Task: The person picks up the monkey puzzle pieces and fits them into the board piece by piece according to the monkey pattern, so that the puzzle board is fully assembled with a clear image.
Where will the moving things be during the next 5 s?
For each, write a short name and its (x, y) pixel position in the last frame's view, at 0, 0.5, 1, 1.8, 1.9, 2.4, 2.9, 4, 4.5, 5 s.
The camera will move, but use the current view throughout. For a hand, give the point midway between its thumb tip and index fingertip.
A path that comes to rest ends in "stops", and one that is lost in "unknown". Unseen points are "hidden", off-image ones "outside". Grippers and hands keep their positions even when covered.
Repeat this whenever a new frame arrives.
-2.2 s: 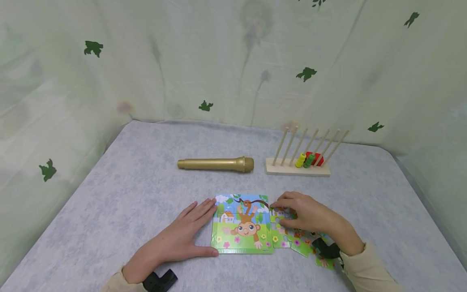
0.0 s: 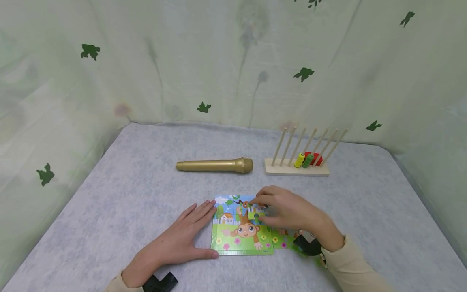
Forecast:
puzzle piece with house and fence: (258, 213) (248, 215) (239, 217) (230, 223) stops
right hand: (248, 211) (238, 215) (230, 216) (221, 223) (220, 223) (218, 223) (216, 224) (234, 219) (245, 217) (259, 217)

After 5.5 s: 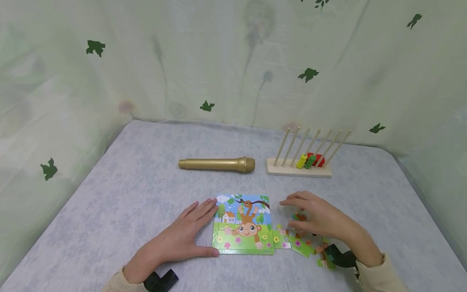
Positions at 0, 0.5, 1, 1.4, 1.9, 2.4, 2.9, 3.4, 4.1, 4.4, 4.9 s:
puzzle piece with monkey face: (301, 222) (301, 222) (301, 223) (301, 223) (298, 222) (297, 220) (293, 216) (284, 214) (269, 217) (262, 219) (253, 219)
right hand: (277, 216) (285, 219) (290, 220) (289, 220) (288, 219) (288, 218) (284, 213) (276, 211) (261, 212) (255, 214) (245, 216)

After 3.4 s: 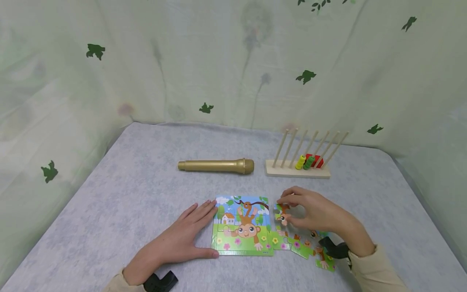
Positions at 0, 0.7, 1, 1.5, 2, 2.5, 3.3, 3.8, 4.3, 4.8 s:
puzzle piece with monkey face: (282, 215) (268, 217) (262, 220) (252, 220) (245, 223) stops
right hand: (275, 212) (260, 212) (254, 215) (244, 216) (237, 220) (236, 221) (236, 223) (235, 223) (236, 224) (250, 223)

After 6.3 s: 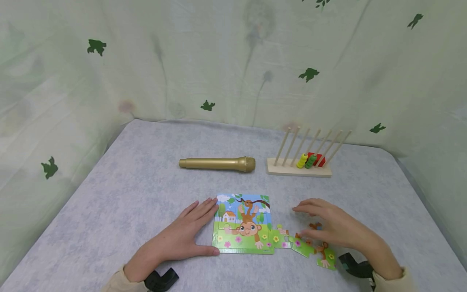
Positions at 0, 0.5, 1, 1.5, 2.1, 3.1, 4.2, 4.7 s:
puzzle piece with monkey eye and tree: (320, 230) (320, 230) (320, 230) (317, 226) (316, 225) (309, 223) (283, 217) (271, 217)
right hand: (289, 222) (299, 227) (303, 229) (301, 227) (307, 226) (302, 223) (277, 217) (265, 217)

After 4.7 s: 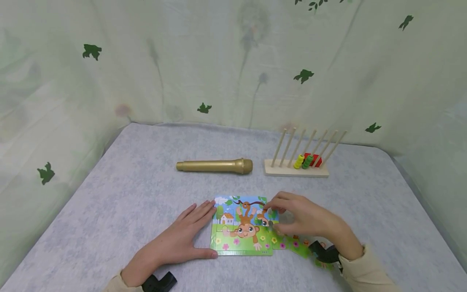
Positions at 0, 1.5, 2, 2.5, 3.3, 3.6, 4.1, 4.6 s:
puzzle piece with monkey eye and tree: (269, 218) (257, 222) stops
right hand: (263, 218) (249, 224) (249, 224) (248, 225) (255, 217) (262, 223) (267, 232) (270, 239)

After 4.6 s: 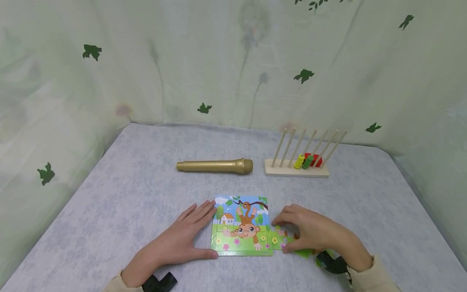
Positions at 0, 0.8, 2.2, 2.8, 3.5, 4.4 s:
green puzzle piece with flowers: (281, 238) (281, 238) (266, 230) (255, 231) (239, 233) (228, 238)
right hand: (270, 239) (272, 240) (258, 231) (245, 230) (230, 234) (221, 240)

